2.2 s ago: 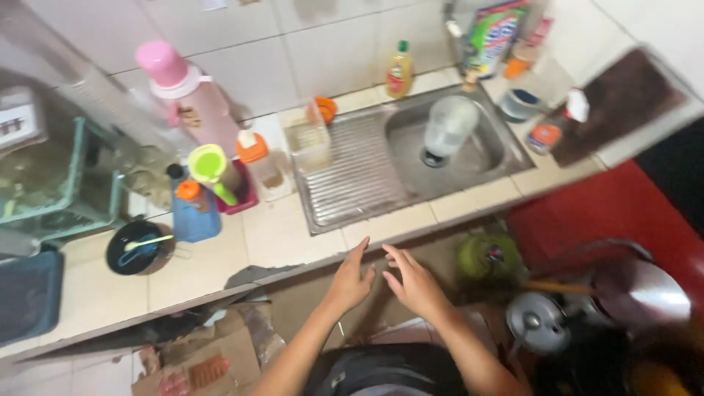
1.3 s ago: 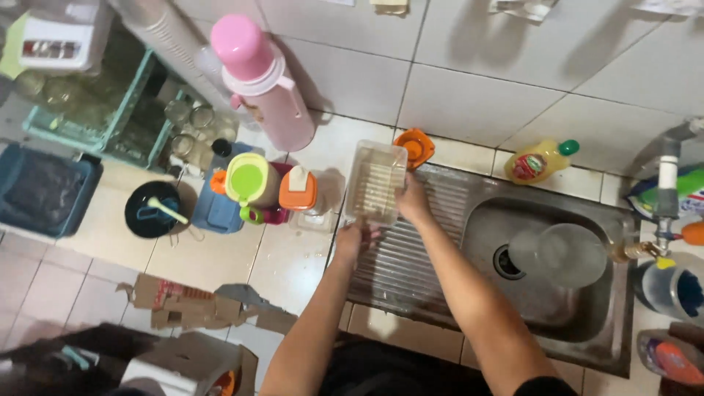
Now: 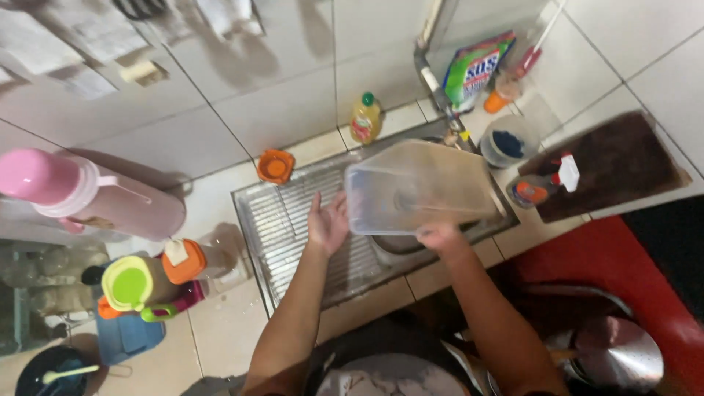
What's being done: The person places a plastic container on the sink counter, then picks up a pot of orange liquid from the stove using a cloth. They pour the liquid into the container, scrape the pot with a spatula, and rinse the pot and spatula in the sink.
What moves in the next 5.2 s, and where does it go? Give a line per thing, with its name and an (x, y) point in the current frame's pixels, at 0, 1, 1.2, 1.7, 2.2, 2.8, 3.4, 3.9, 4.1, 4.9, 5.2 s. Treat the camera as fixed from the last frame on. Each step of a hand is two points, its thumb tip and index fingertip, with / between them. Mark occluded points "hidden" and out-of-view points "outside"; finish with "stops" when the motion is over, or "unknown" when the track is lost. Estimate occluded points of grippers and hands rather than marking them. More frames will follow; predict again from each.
clear rectangular plastic container: (418, 191) (420, 184) (376, 210) (332, 229) (326, 242) (292, 284) (308, 283) (300, 288) (297, 295) hidden hidden
left hand: (318, 192)/(349, 189) (329, 205)/(355, 197) (331, 211)/(345, 215) (288, 230)/(305, 231) (264, 271)/(281, 273) (258, 308)/(241, 320) (270, 327)/(257, 314) (271, 340)/(255, 335) (256, 359)/(245, 356) outside outside
right hand: (434, 198)/(433, 206) (421, 179)/(421, 198) (405, 205)/(406, 204) (383, 199)/(353, 218) (308, 285)/(314, 285) (273, 275)/(263, 266) (328, 273)/(324, 253) (306, 287)/(297, 252) (283, 327)/(260, 307) outside outside

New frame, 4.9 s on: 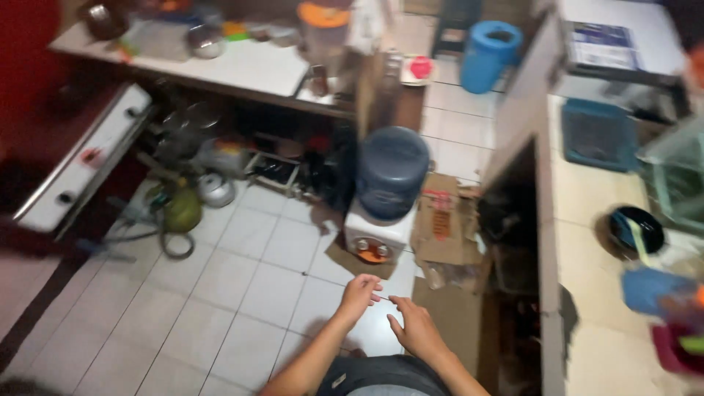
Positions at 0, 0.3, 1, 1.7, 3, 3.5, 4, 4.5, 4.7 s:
left hand: (375, 281)/(380, 281) (298, 276)/(304, 274) (124, 232)/(100, 245) outside outside outside outside outside outside
right hand: (388, 318)/(389, 300) (325, 293)/(321, 274) (130, 209)/(107, 196) outside outside outside outside outside outside

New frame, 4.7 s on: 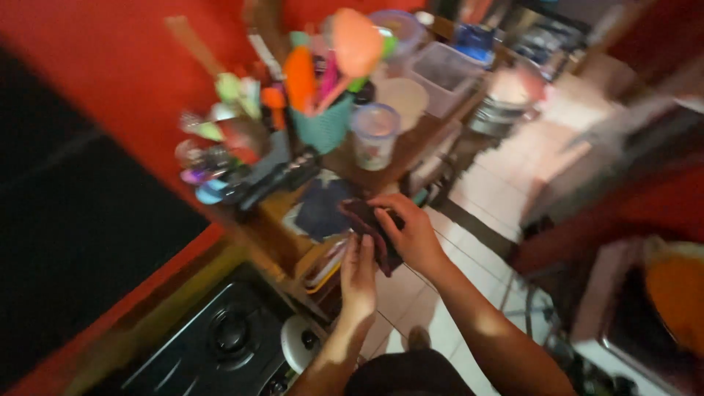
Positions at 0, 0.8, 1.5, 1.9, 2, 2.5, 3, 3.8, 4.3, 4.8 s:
dark blue cloth with red trim: (374, 231) (629, 271) (671, 244) (663, 245) (657, 248) (680, 243) (686, 245) (674, 244) (649, 256) (684, 253)
left hand: (363, 233)/(373, 231) (631, 259)/(609, 265) (679, 245)/(656, 246) (672, 244)/(647, 249) (664, 247)/(644, 250) (683, 242)/(668, 246) (690, 245)/(676, 249) (678, 247)/(669, 248) (650, 259)/(643, 258) (702, 253)/(665, 256)
right hand: (378, 210)/(373, 201) outside outside outside outside outside outside outside outside outside

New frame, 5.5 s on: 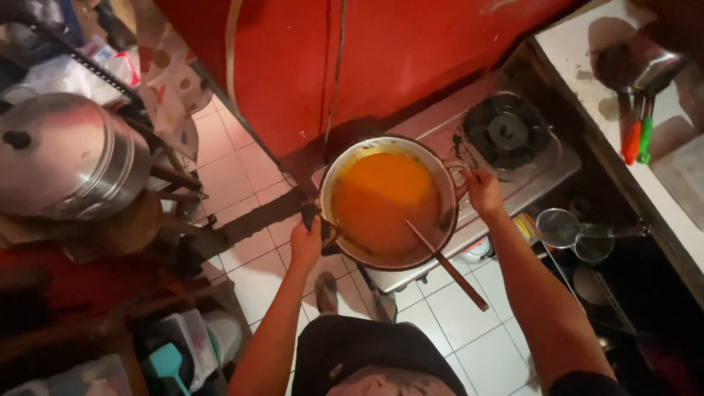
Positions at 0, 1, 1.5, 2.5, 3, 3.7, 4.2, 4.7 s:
dark blue cloth with red trim: (317, 223) (422, 255) outside outside outside outside outside outside
two-handled metal pot: (388, 202) (492, 324) outside outside outside outside outside outside
metal spatula with wooden handle: (441, 259) outside outside outside outside outside outside outside
left hand: (317, 216)/(320, 229) (430, 254)/(418, 259) outside outside outside outside outside outside
right hand: (460, 170)/(461, 179) outside outside outside outside outside outside outside

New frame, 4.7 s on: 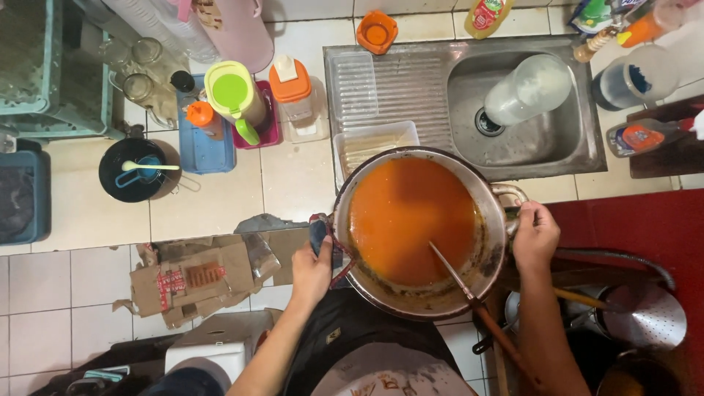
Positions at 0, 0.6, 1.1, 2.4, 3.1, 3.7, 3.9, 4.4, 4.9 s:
dark blue cloth with red trim: (327, 244) (324, 235) (325, 232) (323, 225) (323, 221) stops
two-handled metal pot: (419, 231) (418, 229) (419, 224) (420, 216) (422, 213) stops
metal spatula with wooden handle: (476, 305) (477, 299) (480, 291) (479, 277) (482, 269) (482, 261) (482, 258) (480, 253) (482, 251)
left hand: (326, 243)/(330, 259) (326, 235)/(328, 248) (323, 231)/(326, 243) (323, 222)/(325, 234) (323, 215)/(322, 235) (323, 213)/(323, 234) (324, 212)/(324, 232) (324, 211)/(327, 228) (324, 212)/(330, 227)
right hand: (526, 204)/(519, 209) (525, 199)/(518, 207) (528, 191)/(519, 193) (529, 180)/(518, 180) (533, 172)/(522, 171) (534, 168)/(523, 166) (533, 165)/(522, 163) stops

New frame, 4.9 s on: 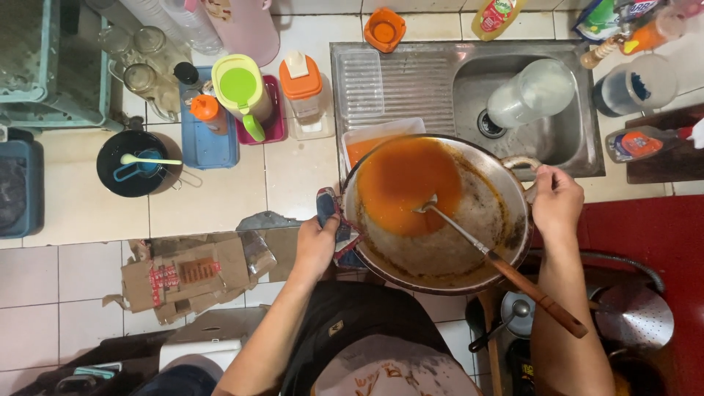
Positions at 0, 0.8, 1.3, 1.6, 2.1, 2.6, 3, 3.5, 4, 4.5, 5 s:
two-handled metal pot: (437, 213) (439, 211) (437, 213) (438, 212) (437, 208) (446, 206) (445, 201) (444, 203) (444, 201) (441, 192) (432, 193)
metal spatula with wooden handle: (493, 257) (495, 249) (494, 251) (494, 247) (510, 222) (536, 230) (474, 234) (445, 260) (469, 250) (447, 215) (481, 201)
left hand: (336, 215)/(341, 230) (336, 218)/(343, 229) (335, 218)/(341, 230) (335, 218)/(334, 231) (333, 216)/(336, 225) (337, 216)/(339, 222) (334, 215)/(338, 219) (336, 218)/(339, 224) (337, 218)/(341, 221) (333, 216)/(332, 210) (333, 213)/(339, 217)
right hand: (545, 169)/(534, 169) (545, 160)/(538, 163) (557, 226)/(553, 223) (523, 288)/(538, 263) (575, 249)/(566, 233) (593, 244)/(597, 243) (522, 261)/(514, 237) (505, 323)/(467, 271) (515, 295)/(501, 254) (482, 243)/(477, 223) (532, 203)/(530, 213)

